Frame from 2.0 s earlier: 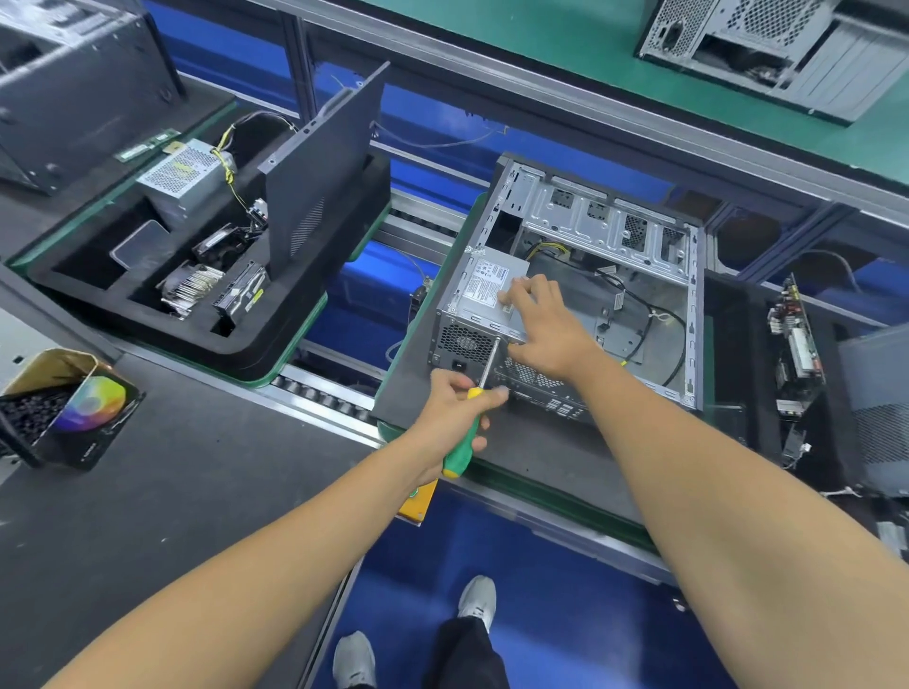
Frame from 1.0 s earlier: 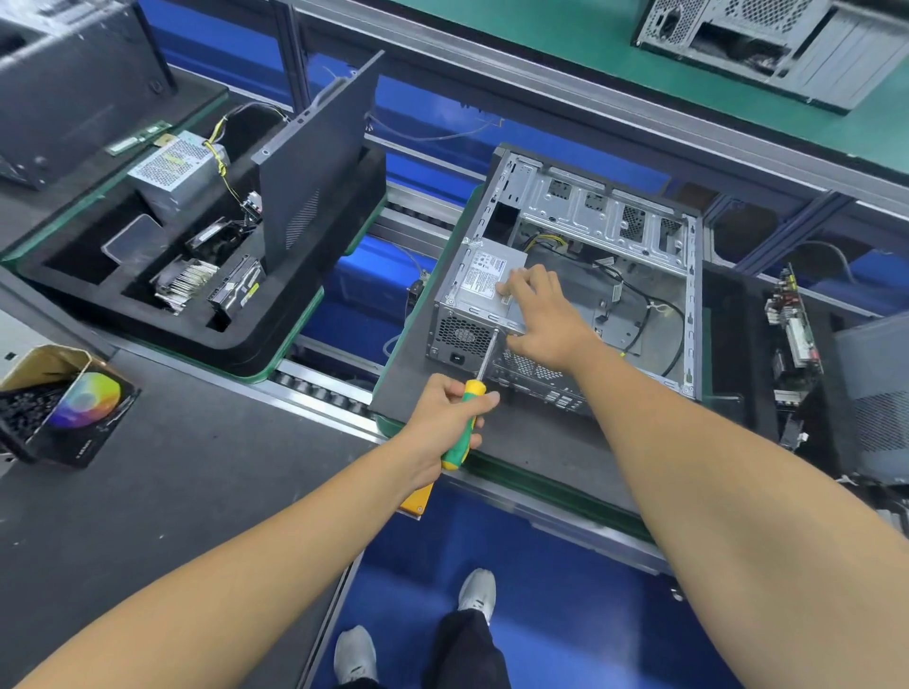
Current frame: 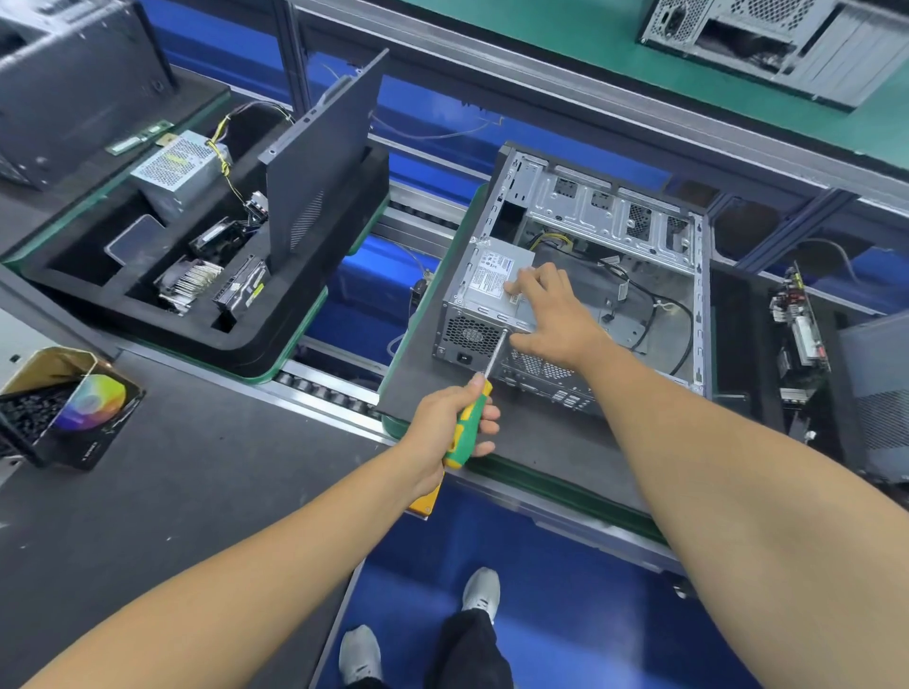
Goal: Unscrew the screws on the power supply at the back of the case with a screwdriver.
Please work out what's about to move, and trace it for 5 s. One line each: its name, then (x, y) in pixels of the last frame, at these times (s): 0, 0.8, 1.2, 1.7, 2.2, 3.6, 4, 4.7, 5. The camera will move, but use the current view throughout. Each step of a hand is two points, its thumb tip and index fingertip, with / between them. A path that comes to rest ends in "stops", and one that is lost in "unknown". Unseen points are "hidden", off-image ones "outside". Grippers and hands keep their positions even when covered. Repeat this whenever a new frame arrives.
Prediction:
green and yellow screwdriver: (477, 403) (483, 404) (473, 401) (473, 400) (477, 403) (478, 397) (474, 397) (465, 398) (502, 401)
left hand: (485, 376)/(491, 400) (487, 373)/(502, 399) (500, 385)/(479, 395) (497, 374)/(473, 385) (490, 368)/(485, 371) (481, 361)/(480, 377) (499, 377)/(484, 383) (470, 364)/(479, 387) (506, 371)/(513, 388)
right hand: (513, 342)/(509, 295) (509, 333)/(509, 295) (509, 331)/(509, 295) (508, 331)/(509, 295) (509, 331)/(510, 296) (515, 357)/(489, 358) (507, 336)/(485, 333) (493, 335)/(482, 330) (553, 331)/(541, 327)

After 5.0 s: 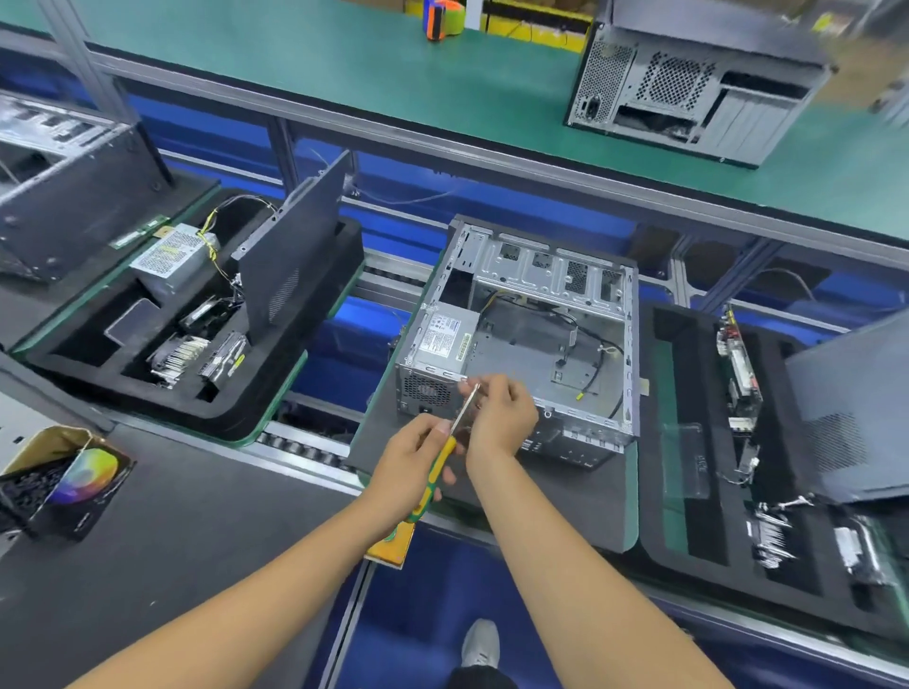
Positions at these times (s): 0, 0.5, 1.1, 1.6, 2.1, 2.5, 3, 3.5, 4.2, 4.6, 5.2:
green and yellow screwdriver: (445, 452) (481, 435) (482, 430) (436, 458) (408, 442) (408, 438) (409, 439) (408, 439) (397, 427) (384, 428) (393, 438)
left hand: (446, 425)/(454, 440) (482, 410)/(488, 423) (483, 405)/(488, 417) (439, 437)/(441, 435) (409, 418)/(411, 397) (409, 414)/(411, 394) (408, 415)/(413, 394) (406, 416)/(409, 397) (409, 417)/(405, 393) (390, 428)/(389, 384) (394, 411)/(405, 398)
right hand: (489, 386)/(477, 383) (681, 385)/(670, 400) (700, 401)/(692, 413) (574, 362)/(573, 361) (462, 396)/(428, 355) (466, 394)/(428, 353) stops

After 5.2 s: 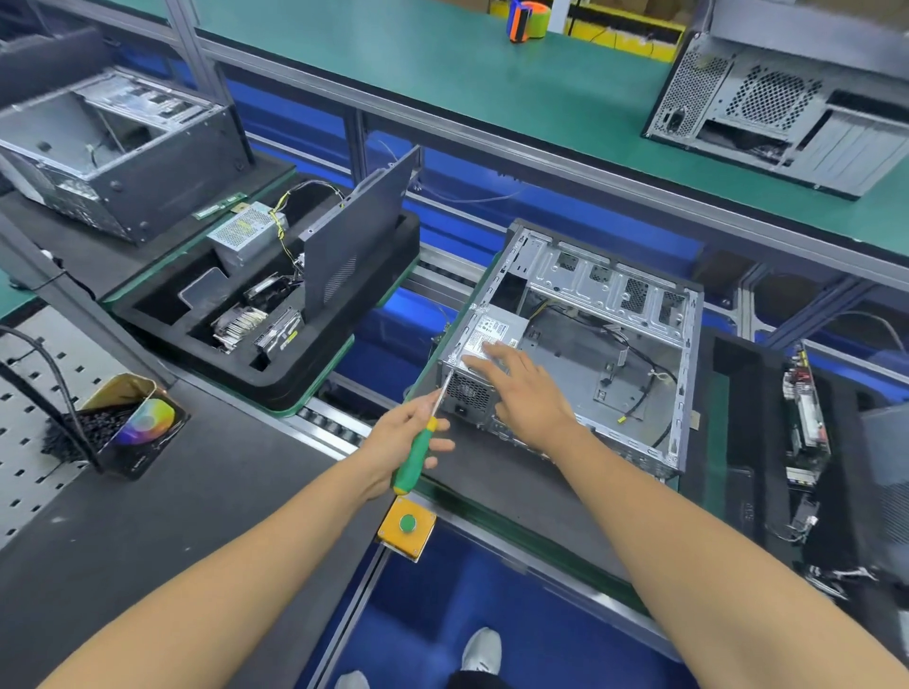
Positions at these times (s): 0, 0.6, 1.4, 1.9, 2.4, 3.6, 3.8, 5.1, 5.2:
left hand: (431, 406)/(443, 395) (442, 426)/(422, 423) (411, 413)/(426, 430) (422, 418)/(426, 439) (430, 426)/(415, 437) (435, 427)/(418, 429) (432, 423)/(419, 438) (437, 423)/(416, 416) (436, 419)/(423, 422)

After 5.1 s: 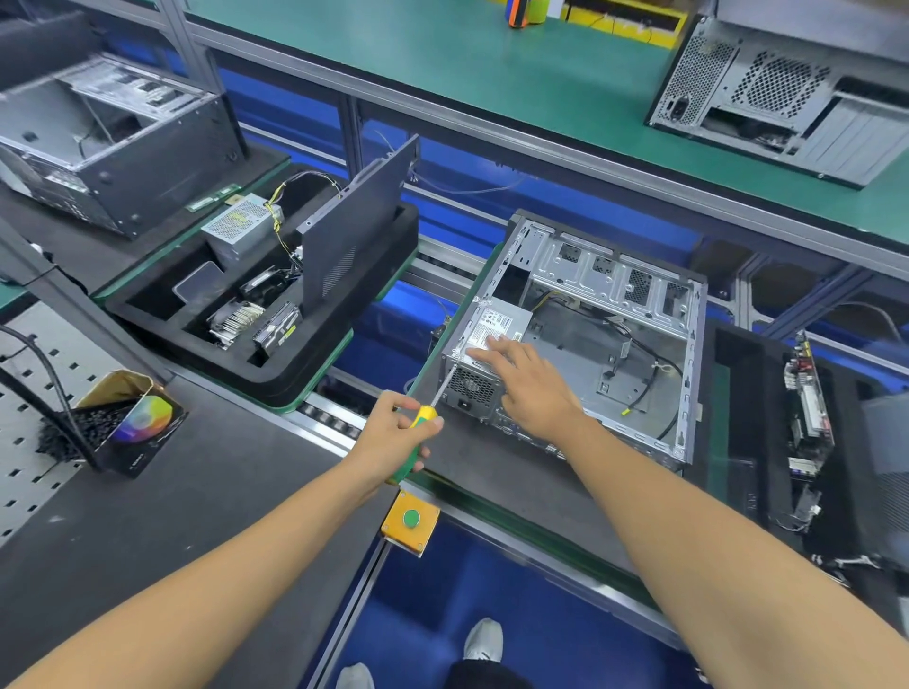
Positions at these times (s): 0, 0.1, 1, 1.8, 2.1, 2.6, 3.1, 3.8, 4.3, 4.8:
green and yellow screwdriver: (423, 420) (424, 423) (426, 424) (425, 428) (427, 428) (429, 428) (429, 428) (456, 399) (476, 378) hidden
left hand: (441, 418)/(420, 411) (440, 414)/(427, 417) (431, 399)/(433, 401) (459, 383)/(447, 379) (461, 373)/(453, 372) (451, 367)/(460, 379) (456, 363)/(456, 379) (504, 365)/(497, 378) (585, 364)/(572, 363) (583, 376)/(594, 361)
right hand: (517, 392)/(476, 350) (517, 392)/(476, 350) (517, 394)/(475, 350) (515, 394)/(475, 350) (515, 393)/(475, 349) (517, 393)/(476, 350) (516, 392)/(476, 349) (518, 353)/(501, 353) (586, 358)/(574, 373) (713, 370)/(700, 382)

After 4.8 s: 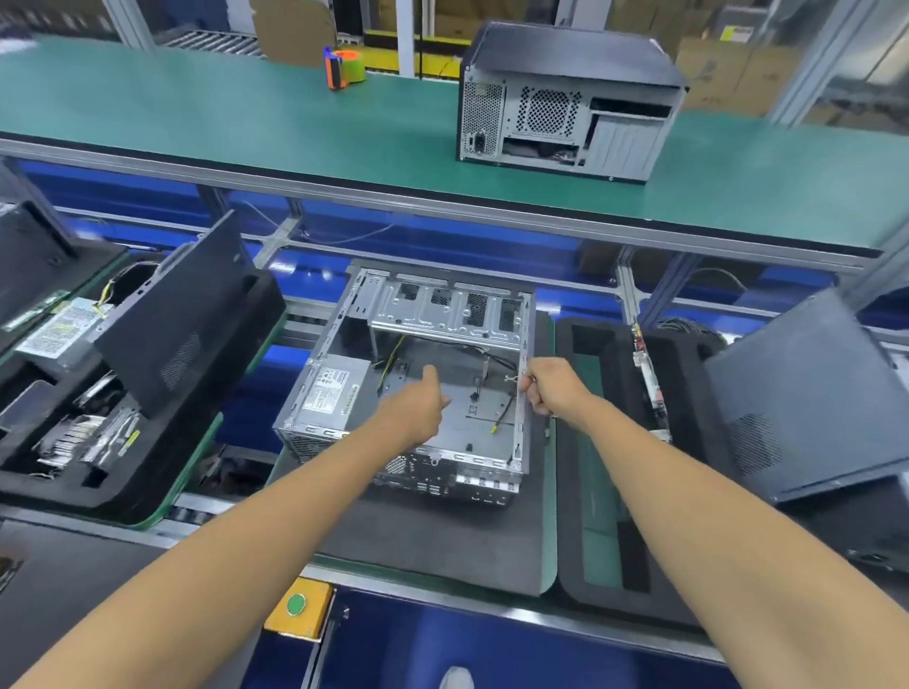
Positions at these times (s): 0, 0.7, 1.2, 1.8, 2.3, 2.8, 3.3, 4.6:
green and yellow screwdriver: hidden hidden (303, 489) (287, 558) (293, 530) stops
left hand: (424, 414)/(431, 397) (428, 400)/(403, 379) (325, 425)/(332, 432) (288, 519)/(284, 518) (299, 484)/(305, 487) (300, 482)/(306, 486) (300, 481)/(304, 487) (301, 480)/(304, 495)
right hand: (537, 378)/(526, 393) (563, 378)/(563, 390) (380, 401)/(388, 408) (363, 455)/(340, 401) stops

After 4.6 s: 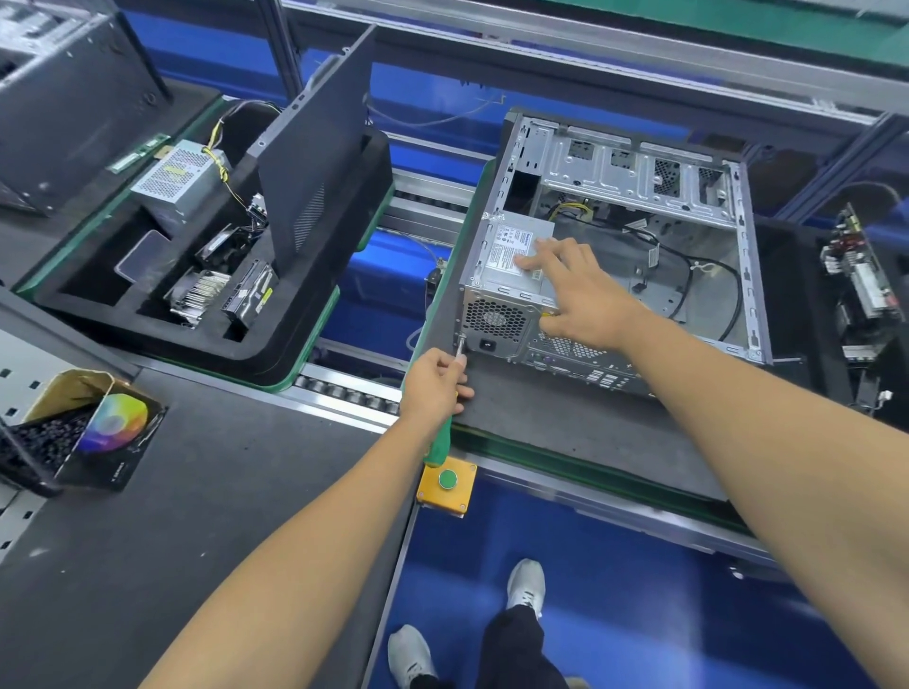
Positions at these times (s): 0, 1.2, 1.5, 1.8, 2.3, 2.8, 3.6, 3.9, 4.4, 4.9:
green and yellow screwdriver: (447, 402) (442, 402) (441, 402) (443, 404) (441, 406) (440, 399) (441, 401) (430, 383) (431, 382) (424, 400)
left hand: (458, 354)/(459, 370) (462, 355)/(451, 363) (448, 348)/(463, 362) (467, 354)/(453, 355) (449, 346)/(456, 353) (451, 345)/(462, 360) (456, 339)/(457, 348) (470, 354)/(469, 364) (474, 362)/(467, 367) (470, 366)/(463, 369)

